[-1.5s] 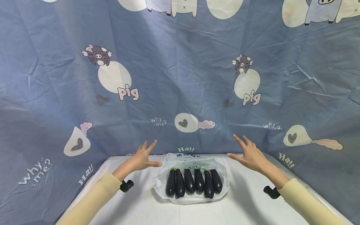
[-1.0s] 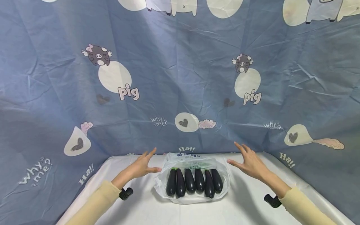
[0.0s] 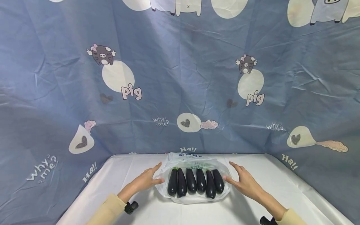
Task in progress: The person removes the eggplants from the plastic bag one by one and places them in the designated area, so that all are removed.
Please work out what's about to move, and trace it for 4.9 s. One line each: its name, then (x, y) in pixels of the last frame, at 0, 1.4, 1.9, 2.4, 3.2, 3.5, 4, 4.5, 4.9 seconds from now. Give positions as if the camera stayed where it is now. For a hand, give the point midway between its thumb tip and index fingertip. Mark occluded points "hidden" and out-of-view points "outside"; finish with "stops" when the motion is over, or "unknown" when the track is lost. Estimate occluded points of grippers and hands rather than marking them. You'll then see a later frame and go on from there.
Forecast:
left hand: (159, 171) (165, 180) stops
right hand: (223, 169) (226, 179) (224, 180) (223, 179) (219, 174) (215, 176) (211, 183) (209, 187) (209, 188)

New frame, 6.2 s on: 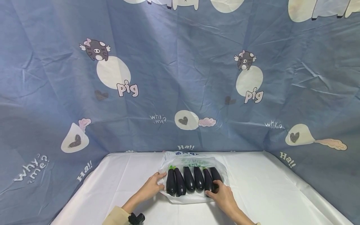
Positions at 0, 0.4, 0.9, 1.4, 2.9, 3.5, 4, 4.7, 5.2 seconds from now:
dark purple eggplant: (209, 182) (209, 183) (209, 183) (211, 184) (216, 179) (224, 168) (231, 165) (239, 166) (240, 171)
right hand: (206, 187) (207, 187) (209, 186) (211, 186) (217, 183) (226, 173) (232, 169) (240, 169) (240, 174)

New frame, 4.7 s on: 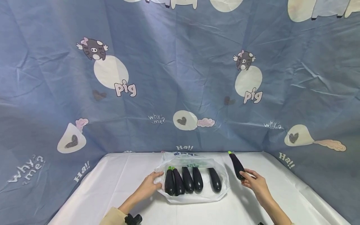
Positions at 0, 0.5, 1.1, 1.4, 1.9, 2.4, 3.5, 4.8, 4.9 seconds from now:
dark purple eggplant: (238, 167) (239, 172) (237, 176) (236, 177) (234, 178) stops
right hand: (238, 170) (239, 175) (238, 179) (239, 181) (238, 183) (239, 182) (236, 170) (219, 164) (218, 166)

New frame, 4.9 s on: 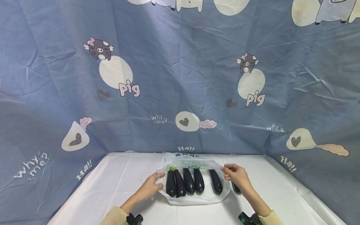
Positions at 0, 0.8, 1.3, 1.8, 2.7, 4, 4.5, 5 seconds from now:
right hand: (219, 167) (216, 177) (215, 181) (216, 183) stops

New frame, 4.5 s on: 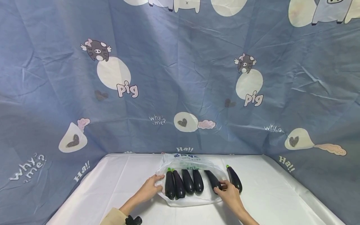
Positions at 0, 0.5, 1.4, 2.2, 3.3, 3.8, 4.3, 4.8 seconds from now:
dark purple eggplant: (214, 181) (214, 181) (212, 182) (213, 178) (222, 171) (231, 171) (241, 172) (244, 175)
right hand: (214, 185) (214, 185) (214, 187) (215, 184) (226, 176) (233, 176) (242, 178) (246, 179)

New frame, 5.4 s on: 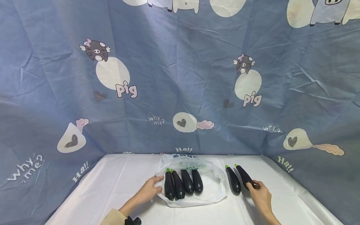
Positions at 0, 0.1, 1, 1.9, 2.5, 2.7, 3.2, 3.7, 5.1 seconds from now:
right hand: (248, 182) (248, 183) (247, 186) (246, 187) (246, 186) (247, 185) (248, 180) (240, 173) (218, 168)

